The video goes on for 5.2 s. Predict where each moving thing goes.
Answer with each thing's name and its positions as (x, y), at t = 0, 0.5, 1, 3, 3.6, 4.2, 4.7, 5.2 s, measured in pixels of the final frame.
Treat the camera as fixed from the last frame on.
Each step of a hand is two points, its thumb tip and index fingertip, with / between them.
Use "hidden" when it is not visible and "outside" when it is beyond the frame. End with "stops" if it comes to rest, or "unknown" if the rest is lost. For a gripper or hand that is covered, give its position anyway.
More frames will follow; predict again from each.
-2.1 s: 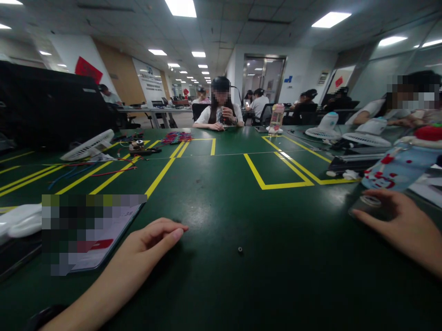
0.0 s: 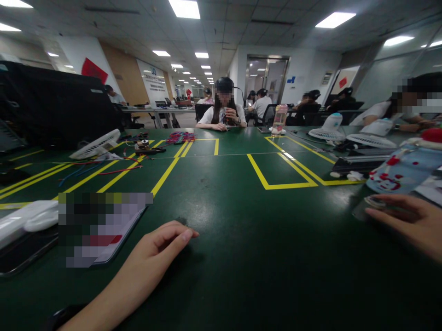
small silver cylindrical motor: hidden (248, 238) (258, 235) (363, 204) (363, 204) (314, 210) (248, 236) (259, 237)
left hand: (194, 230)/(199, 239) (199, 231)/(202, 238) (242, 222)/(246, 221) (190, 230)/(192, 231) (189, 230)/(192, 232) (192, 229)/(194, 233) (230, 236)/(237, 227) (246, 247)/(247, 244)

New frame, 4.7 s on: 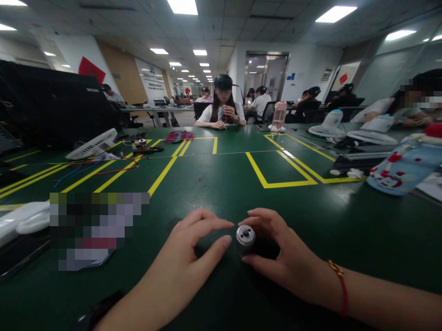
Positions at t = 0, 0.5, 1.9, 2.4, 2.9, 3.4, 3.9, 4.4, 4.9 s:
small silver cylindrical motor: (245, 237) (257, 238) (358, 206) (358, 206) (361, 207) (246, 236) (256, 237) (299, 209) hidden
tiny black ring: (246, 234) hidden hidden hidden hidden hidden hidden (244, 246) (244, 246)
left hand: (227, 237)/(234, 228) (245, 248)/(245, 245) (184, 223)/(186, 222) (183, 224)/(184, 223) (179, 220)/(186, 221) (193, 228)/(197, 226) (240, 229)/(243, 229) (231, 240)/(236, 229) (179, 224)/(182, 223)
right hand: (251, 263)/(249, 216) (261, 256)/(253, 228) (357, 190)/(353, 188) (373, 199)/(372, 193) (364, 207)/(372, 198) (250, 252)/(243, 224) (257, 254)/(250, 224) (300, 216)/(297, 192) (315, 222)/(317, 195)

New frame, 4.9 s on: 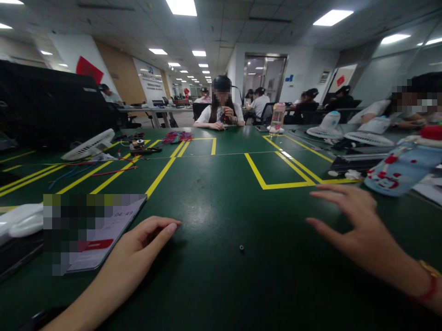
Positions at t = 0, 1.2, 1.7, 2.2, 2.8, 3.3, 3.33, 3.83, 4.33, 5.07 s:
small silver cylindrical motor: hidden (355, 207) (355, 207) (355, 207) (243, 241) (249, 239) (252, 239) (287, 216) (356, 206) (356, 206)
tiny black ring: (242, 248) hidden hidden hidden (244, 236) (248, 234) (248, 235) (242, 250) (242, 250) hidden
left hand: (175, 227)/(179, 225) (182, 233)/(184, 234) (180, 234)/(184, 235) (180, 234)/(185, 234) (183, 234)/(187, 234) (245, 228)/(250, 230) (243, 228)/(247, 228) (225, 238)/(227, 227) (175, 224)/(178, 222) (186, 228)/(186, 233)

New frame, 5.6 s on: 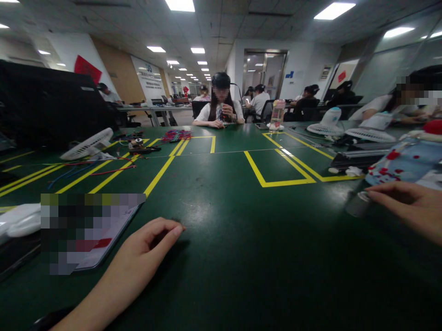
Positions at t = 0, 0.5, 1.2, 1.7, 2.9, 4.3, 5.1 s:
small silver cylindrical motor: (358, 203) (358, 203) (240, 237) (254, 235) (356, 206) (356, 206) (279, 225)
left hand: (183, 229)/(183, 233) (185, 227)/(186, 232) (198, 231)/(202, 229) (239, 235)/(241, 236) (184, 230)/(186, 230) (186, 231)/(188, 234) (189, 229)/(190, 235)
right hand: (372, 194)/(374, 195) (373, 199)/(374, 191) (245, 258)/(239, 214) (257, 253)/(251, 226) (252, 240)/(248, 236) (367, 199)/(362, 194) (291, 230)/(280, 206)

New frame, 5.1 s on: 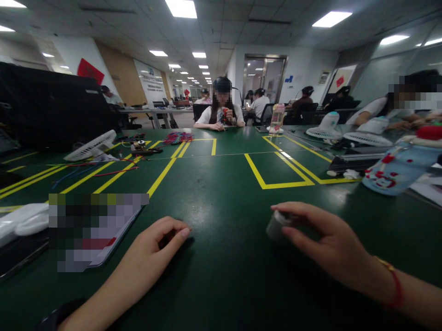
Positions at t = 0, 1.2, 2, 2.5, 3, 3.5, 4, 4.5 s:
small silver cylindrical motor: (278, 225) (288, 222) (350, 212) (350, 212) (350, 212) (350, 212) (351, 211) (245, 238)
left hand: (191, 229)/(192, 235) (238, 247)/(242, 237) (184, 228)/(185, 229) (187, 230)/(188, 233) (185, 232)/(188, 235) (185, 231)/(188, 235) (187, 231)/(189, 235) (190, 231)/(193, 234)
right hand: (290, 230)/(279, 207) (291, 231)/(290, 207) (248, 253)/(241, 243) (360, 199)/(360, 199) (362, 206)/(364, 200) (362, 204)/(358, 195) (353, 211)/(354, 199) (249, 255)/(241, 229)

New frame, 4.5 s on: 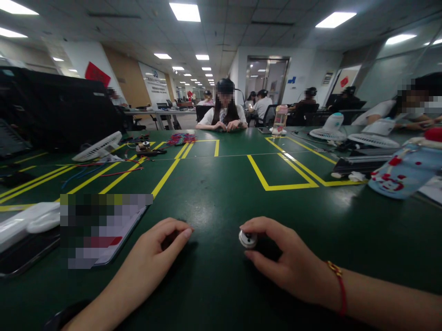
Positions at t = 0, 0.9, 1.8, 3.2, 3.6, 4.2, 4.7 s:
small silver cylindrical motor: (248, 240) (263, 237) (356, 212) (356, 212) (317, 222) (248, 240) (252, 237)
tiny black ring: (249, 236) hidden (246, 249) hidden hidden (248, 234) (248, 240)
left hand: (193, 232)/(196, 234) (243, 231)/(246, 232) (185, 226)/(188, 224) (187, 229)/(191, 230) (187, 228)/(191, 230) (209, 233)/(214, 227) (251, 230)/(254, 230)
right hand: (252, 257)/(244, 230) (264, 252)/(257, 226) (341, 218)/(350, 195) (369, 202)/(365, 201) unknown

